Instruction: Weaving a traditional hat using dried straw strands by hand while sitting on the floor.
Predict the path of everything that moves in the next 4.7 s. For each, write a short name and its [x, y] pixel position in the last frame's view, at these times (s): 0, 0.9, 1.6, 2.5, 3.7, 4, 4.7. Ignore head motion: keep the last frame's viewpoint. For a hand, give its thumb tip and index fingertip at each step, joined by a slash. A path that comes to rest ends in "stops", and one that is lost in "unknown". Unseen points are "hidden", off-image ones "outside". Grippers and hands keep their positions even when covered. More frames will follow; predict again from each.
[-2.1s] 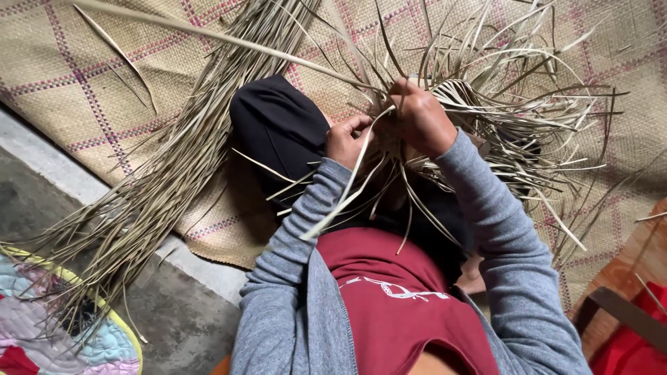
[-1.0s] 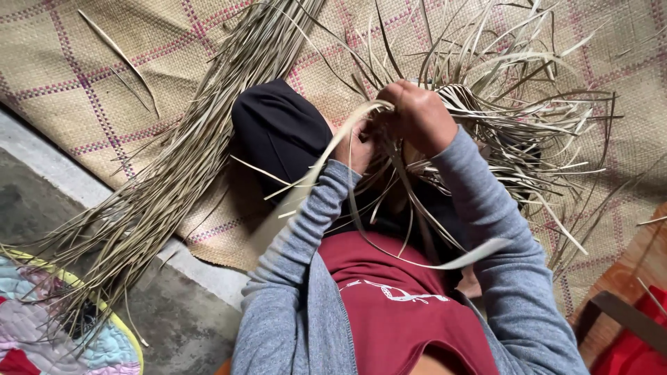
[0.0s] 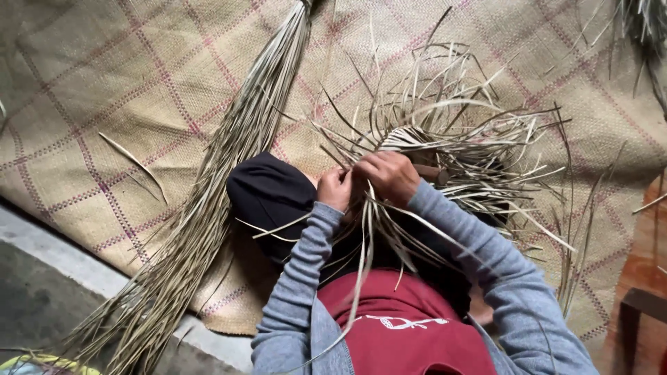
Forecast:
partly woven straw hat: [417, 158] [401, 159] [401, 166] [400, 159] [397, 165] [396, 164] [403, 170]
left hand: [353, 172]/[350, 178] [358, 170]/[355, 174] [361, 175]/[357, 178] [365, 169]/[360, 164] [356, 164]/[350, 166] stops
right hand: [361, 164]/[359, 164] [364, 176]/[360, 176] [360, 152]/[358, 149] [372, 181]/[367, 167] [379, 182]/[375, 177] [370, 152]/[380, 153] [369, 192]/[374, 195]

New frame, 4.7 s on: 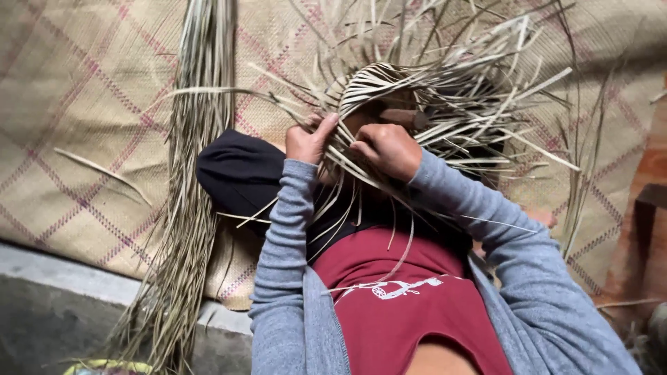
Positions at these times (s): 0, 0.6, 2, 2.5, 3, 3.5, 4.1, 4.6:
partly woven straw hat: [391, 109] [382, 118] [370, 117] [401, 122] [425, 118] stops
left hand: [341, 116]/[334, 122] [320, 117]/[311, 120] [367, 164]/[358, 169] [481, 191]/[473, 190] [471, 193]/[468, 195] [488, 198]/[491, 182] [489, 195]/[481, 188] [486, 192]/[485, 192]
right hand: [356, 145]/[364, 146] [459, 184]/[456, 185] [496, 182]/[491, 179] [481, 191]/[490, 195] [662, 133]/[652, 140] [502, 192]/[504, 188] [489, 195]/[504, 197] [474, 191]/[474, 197]

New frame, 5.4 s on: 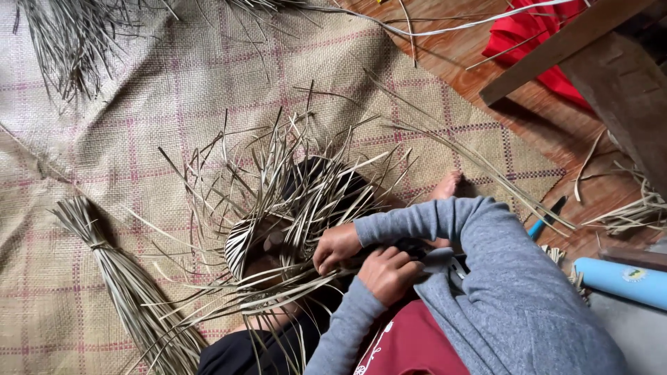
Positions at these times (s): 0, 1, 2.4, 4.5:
partly woven straw hat: [273, 240] [257, 227] [280, 219] [280, 219]
single long straw strand: [464, 151] hidden hidden [451, 128]
left hand: [417, 275]/[417, 267] [269, 316]/[273, 315] [241, 320]/[241, 313] unknown
right hand: [322, 273]/[323, 275] [304, 290]/[306, 286] [275, 249]/[268, 254] [434, 99]/[438, 99]

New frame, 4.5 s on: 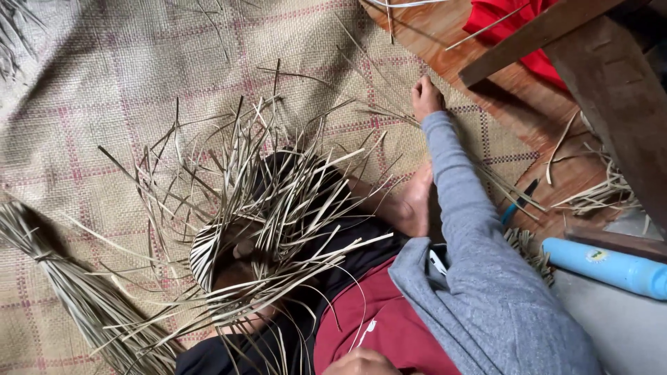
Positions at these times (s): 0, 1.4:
single long straw strand: [429, 125] [289, 186]
right hand: [412, 88]/[416, 88] [340, 9]/[345, 16]

